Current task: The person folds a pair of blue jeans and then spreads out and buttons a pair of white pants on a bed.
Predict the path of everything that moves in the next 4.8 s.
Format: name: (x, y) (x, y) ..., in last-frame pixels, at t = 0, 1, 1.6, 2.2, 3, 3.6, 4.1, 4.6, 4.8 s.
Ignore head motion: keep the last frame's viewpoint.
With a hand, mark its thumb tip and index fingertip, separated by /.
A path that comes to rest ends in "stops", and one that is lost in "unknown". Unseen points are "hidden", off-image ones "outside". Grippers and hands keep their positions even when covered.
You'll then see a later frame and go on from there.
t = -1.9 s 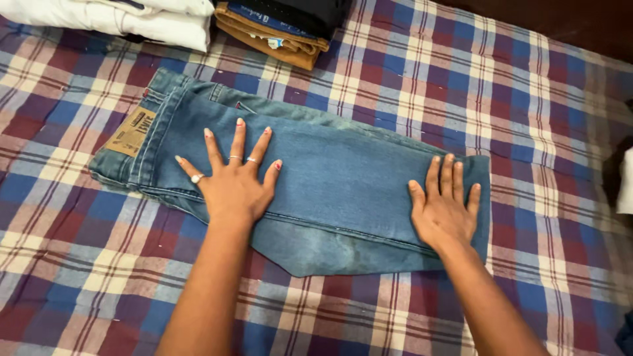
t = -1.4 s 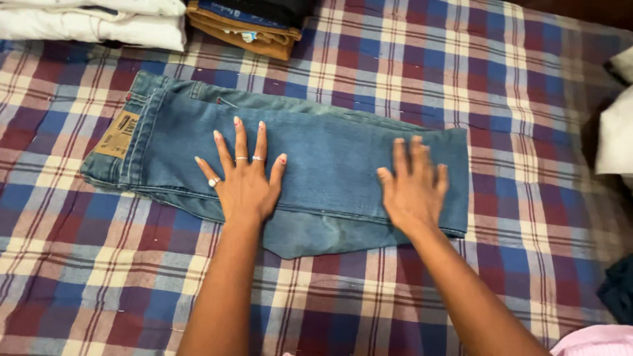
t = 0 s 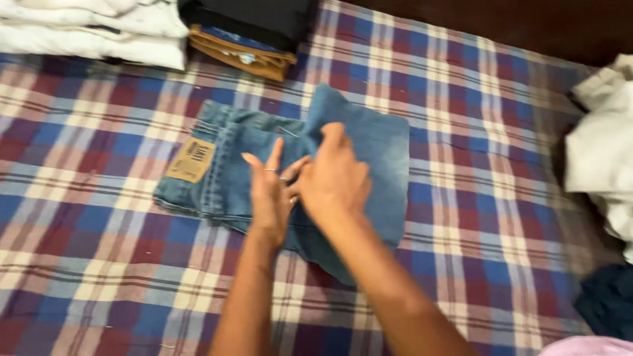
blue jeans: (297, 178) (269, 179) (372, 183) (373, 178) (367, 183) (367, 183) (361, 183) (360, 163) (392, 161)
left hand: (263, 157)/(285, 141) (190, 149)/(167, 148) (350, 159)/(345, 124) (442, 181)/(447, 158) (432, 185)/(442, 163) (366, 192)/(361, 158) (359, 199)/(355, 162) (372, 205)/(390, 163) (398, 198)/(401, 162)
right hand: (303, 167)/(327, 135) (330, 178)/(361, 160) (449, 193)/(467, 163) (465, 222)/(474, 208) (471, 243)/(472, 234) (469, 213)/(472, 175) (448, 204)/(470, 180) (483, 181)/(447, 179) (498, 180)/(470, 172)

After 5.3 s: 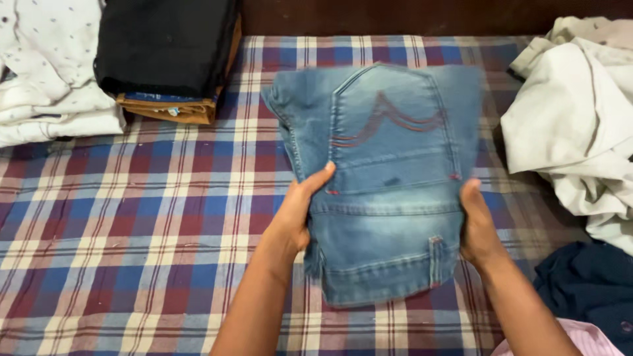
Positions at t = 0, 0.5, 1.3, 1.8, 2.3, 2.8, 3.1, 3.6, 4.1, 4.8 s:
blue jeans: (381, 183) (359, 179) (354, 178) (358, 171) (355, 180) (354, 179) (356, 177) (361, 177) (364, 179) (383, 184)
left hand: (337, 174)/(348, 173) (325, 203)/(294, 184) (330, 163)/(306, 138) (321, 146)/(283, 128) (284, 121)/(278, 129) (291, 125)/(285, 138) (289, 116)/(277, 130) (341, 160)/(326, 132) (339, 187)/(302, 171) (335, 196)/(313, 168)
right hand: (476, 183)/(440, 171) (399, 201)/(427, 164) (372, 209)/(388, 173) (375, 208)/(390, 172) (376, 211)/(391, 173) (377, 213)/(390, 173) (377, 215)/(391, 176) (378, 212)/(392, 174) (392, 206)/(403, 173) (419, 199)/(415, 189)

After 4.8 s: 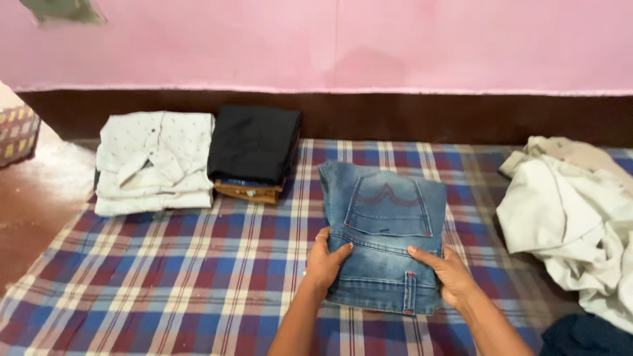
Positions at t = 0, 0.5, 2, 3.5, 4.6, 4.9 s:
blue jeans: (384, 237) (389, 143) (238, 143) (252, 128) stops
left hand: (351, 246)/(335, 228) (346, 165)/(321, 141) (223, 135)/(218, 111) (229, 204)/(215, 177) (424, 246)/(421, 209) (486, 237)/(503, 191)
right hand: (411, 252)/(410, 246) (422, 163)/(426, 149) (253, 148)/(254, 120) (272, 186)/(287, 161) (466, 229)/(492, 201) (490, 237)/(524, 198)

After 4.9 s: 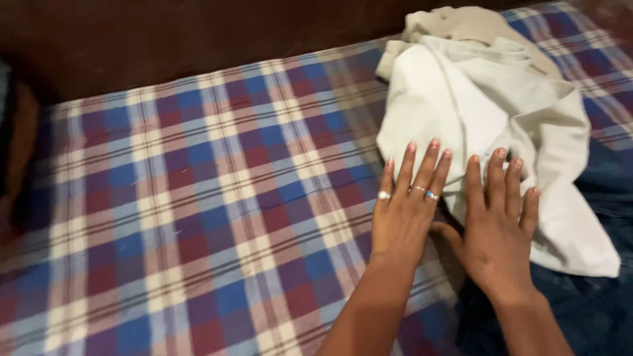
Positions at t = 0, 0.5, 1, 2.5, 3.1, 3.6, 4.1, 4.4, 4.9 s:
white pants: (490, 138) (475, 152) (344, 229) (309, 241) (319, 249) (320, 248) (320, 246) (314, 263) (332, 253)
left hand: (429, 226)/(447, 154) (420, 197)/(437, 174) (262, 281)/(283, 212) (282, 214)/(260, 183) (206, 247)/(146, 212) (241, 250)/(218, 220) (223, 313)/(217, 272) (220, 332)/(230, 294) (256, 307)/(245, 280)
right hand: (435, 225)/(478, 161) (453, 228)/(497, 161) (355, 251)/(349, 222) (345, 278)/(329, 229) (423, 240)/(391, 193) (291, 312)/(295, 240) (330, 308)/(319, 257) (276, 301)/(280, 265) (255, 313)/(306, 261)

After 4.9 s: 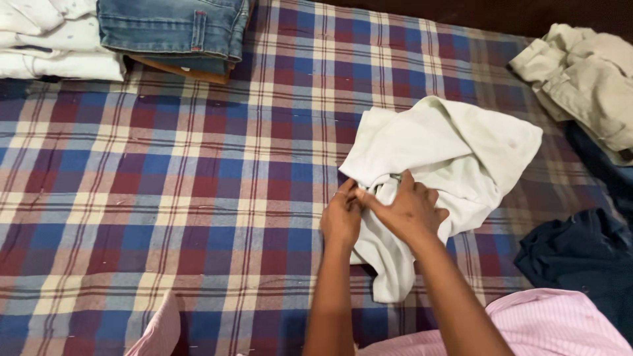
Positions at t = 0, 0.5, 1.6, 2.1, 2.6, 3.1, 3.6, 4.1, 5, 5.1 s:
white pants: (430, 178) (430, 177) (413, 181) (422, 185) (421, 190) (409, 164) (384, 171) (283, 168) (305, 156) (304, 159)
left hand: (357, 201)/(348, 182) (378, 188)/(366, 158) (365, 196)/(374, 170) (379, 197)/(387, 184) (377, 197)/(361, 173) (378, 174)/(386, 168) (364, 174)/(341, 167) (213, 182)/(157, 182) (266, 185)/(237, 161) (265, 186)/(235, 161)
right hand: (363, 201)/(408, 178) (435, 135)/(444, 117) (384, 166)/(396, 125) (416, 151)/(442, 131) (429, 195)/(441, 162) (433, 119)/(427, 94) (434, 152)/(433, 141) (386, 152)/(390, 147) (418, 140)/(446, 104) (394, 152)/(425, 121)

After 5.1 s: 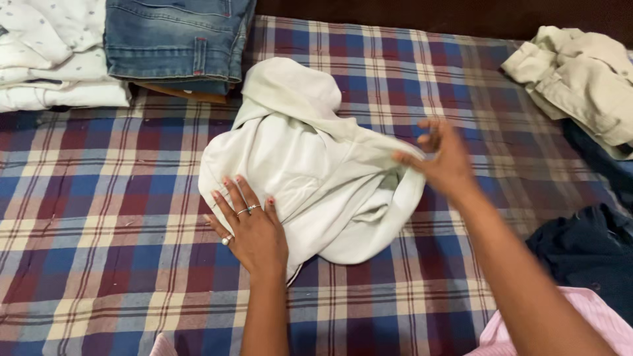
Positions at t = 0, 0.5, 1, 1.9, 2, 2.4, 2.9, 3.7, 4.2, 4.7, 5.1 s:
white pants: (307, 168) (309, 163) (297, 163) (295, 165) (296, 164) (316, 155) (326, 179) (331, 191) (331, 191) (339, 200) (344, 203)
left hand: (271, 197)/(240, 175) (284, 216)/(315, 177) (298, 209)/(327, 167) (325, 214)/(342, 162) (321, 190)/(330, 169) (277, 180)/(293, 158) (325, 183)/(312, 154) (313, 200)/(293, 170) (312, 202)/(291, 172) (312, 201)/(296, 171) (284, 146)/(267, 148)
right hand: (392, 156)/(420, 124) (421, 187)/(428, 169) (407, 151)/(396, 158) (386, 175)/(415, 156) (386, 162)/(402, 142) (491, 89)/(477, 97) (431, 156)/(435, 137) (437, 195)/(453, 170) (286, 128)/(313, 109) (389, 128)/(380, 125) (407, 140)/(420, 151)

